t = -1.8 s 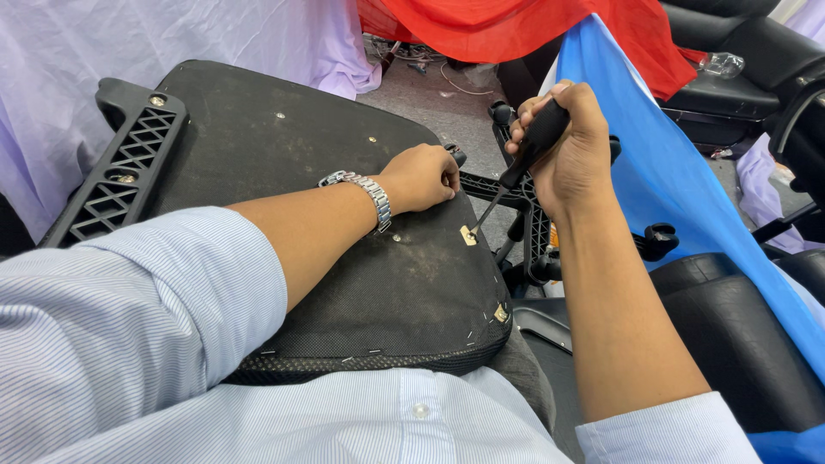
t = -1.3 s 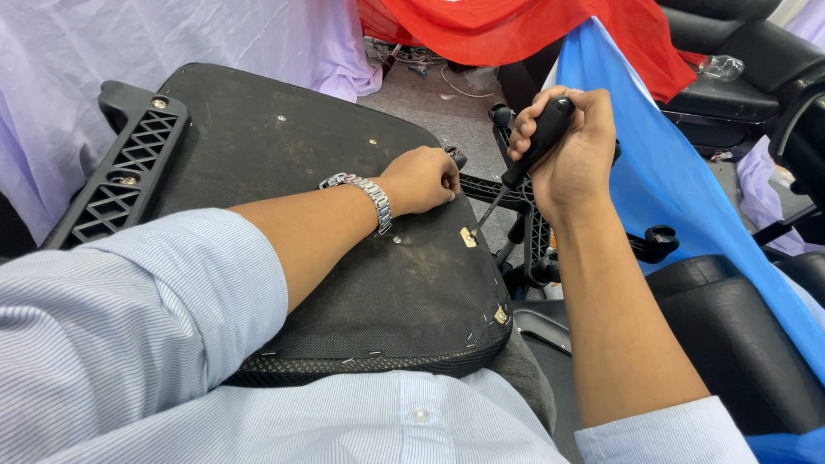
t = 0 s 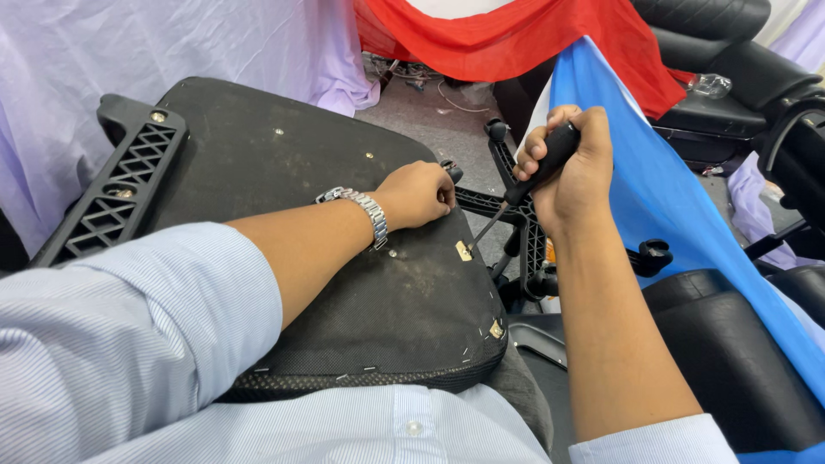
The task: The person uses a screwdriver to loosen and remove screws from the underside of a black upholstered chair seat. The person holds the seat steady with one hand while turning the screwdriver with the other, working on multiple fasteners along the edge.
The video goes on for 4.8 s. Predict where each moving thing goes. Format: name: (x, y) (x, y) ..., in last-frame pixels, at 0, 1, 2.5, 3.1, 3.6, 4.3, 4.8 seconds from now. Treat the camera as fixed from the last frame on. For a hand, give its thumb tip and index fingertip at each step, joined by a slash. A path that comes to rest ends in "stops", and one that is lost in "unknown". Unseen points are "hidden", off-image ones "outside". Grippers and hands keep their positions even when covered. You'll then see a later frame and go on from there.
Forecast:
right hand: (576, 113)/(556, 127) (574, 100)/(553, 139) (554, 107)/(532, 127) (554, 112)/(538, 123) (567, 111)/(553, 139) (562, 106)/(550, 133) (555, 104)/(541, 129)

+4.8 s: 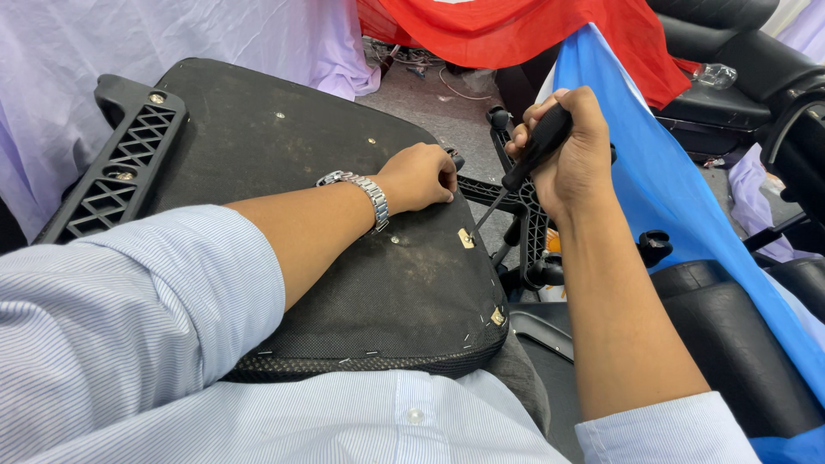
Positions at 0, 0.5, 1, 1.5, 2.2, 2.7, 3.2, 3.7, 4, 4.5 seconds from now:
right hand: (565, 88)/(550, 115) (562, 79)/(530, 106) (566, 94)/(557, 106) (575, 90)/(542, 107) (587, 76)/(549, 121) (591, 85)/(547, 104) (581, 80)/(549, 103) (614, 81)/(560, 96) (624, 70)/(566, 85) (584, 76)/(560, 104)

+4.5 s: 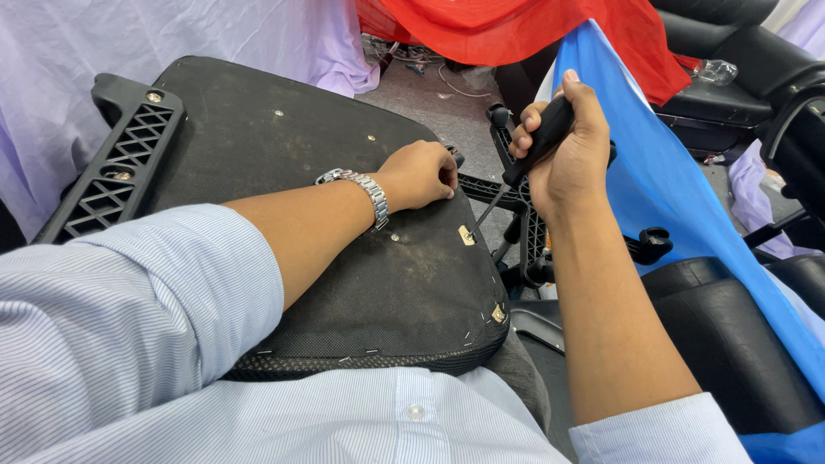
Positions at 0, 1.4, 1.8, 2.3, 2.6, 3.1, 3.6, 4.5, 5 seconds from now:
black-handled screwdriver: (527, 159) (542, 135) (533, 145) (544, 151) (554, 156) (588, 163) (582, 173) (580, 179) (579, 186)
left hand: (449, 196)/(448, 192) (445, 172)/(451, 164) (444, 152)/(449, 162) (468, 216)/(470, 208) (466, 226)/(475, 214) (465, 226)/(474, 212) (467, 228)/(473, 214) (470, 226)/(471, 219) (472, 231)/(469, 221)
right hand: (582, 71)/(558, 100) (623, 32)/(585, 69) (603, 45)/(570, 78) (624, 57)/(580, 86) (651, 74)/(598, 97) (692, 106)/(643, 129) (679, 118)/(636, 133) (675, 130)/(635, 143) (670, 143)/(635, 157)

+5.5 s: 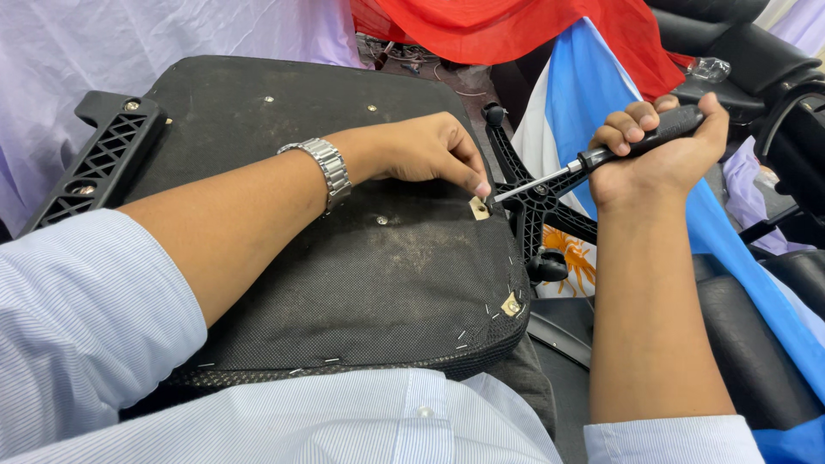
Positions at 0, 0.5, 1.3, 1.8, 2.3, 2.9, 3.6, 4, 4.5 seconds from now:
black-handled screwdriver: (603, 153) (579, 113) (543, 87) (528, 46) (519, 43) (508, 42) stops
left hand: (481, 194)/(478, 193) (459, 130)/(455, 134) (456, 135)/(453, 138) (457, 137)/(458, 134) (461, 138)/(459, 138) (461, 141)/(458, 135) (465, 149)/(455, 138) (464, 142)/(455, 132) (464, 141)/(455, 135)
right hand: (714, 97)/(669, 112) outside/(626, 36) outside/(581, 8) outside outside outside outside outside outside

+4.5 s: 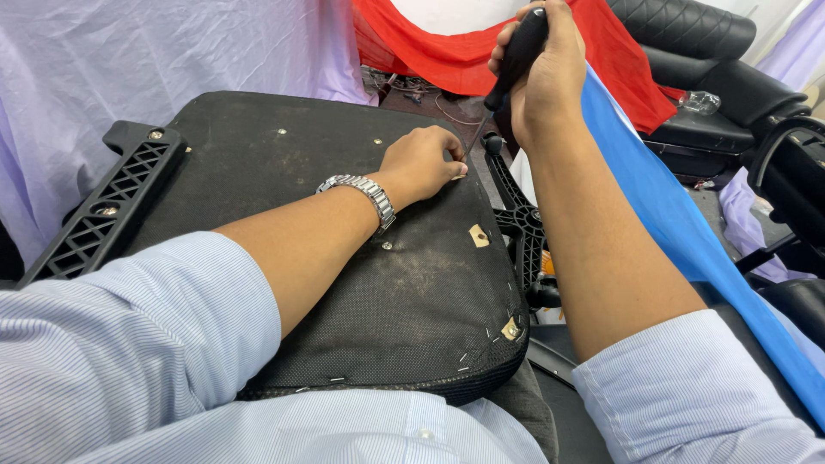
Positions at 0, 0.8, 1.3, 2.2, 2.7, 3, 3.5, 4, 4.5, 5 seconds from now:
right hand: outside/(525, 18) (550, 2)/(528, 24) (546, 2)/(506, 20) outside/(521, 29) (558, 4)/(524, 30) (546, 2)/(533, 26) (554, 0)/(520, 20) outside/(518, 17) outside/(518, 25) outside/(510, 27)

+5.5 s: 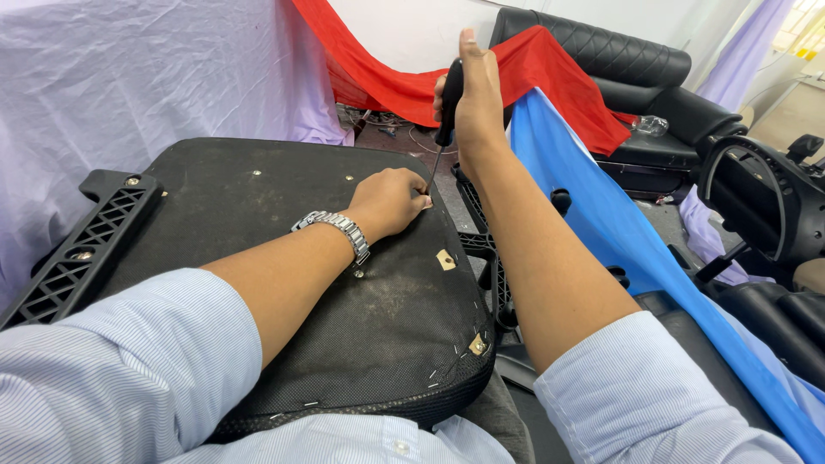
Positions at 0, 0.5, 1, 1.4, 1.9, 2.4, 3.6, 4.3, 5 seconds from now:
black-handled screwdriver: (446, 125) (434, 127) (455, 124) (456, 124) (458, 126) (469, 125) (469, 123) (466, 122) (460, 124)
right hand: (467, 41)/(454, 67) (452, 40)/(421, 73) (494, 42)/(463, 66) (486, 49)/(469, 67) (489, 55)/(469, 63) (513, 60)/(489, 66) (503, 48)/(487, 66) (503, 44)/(481, 64) (503, 36)/(460, 62)

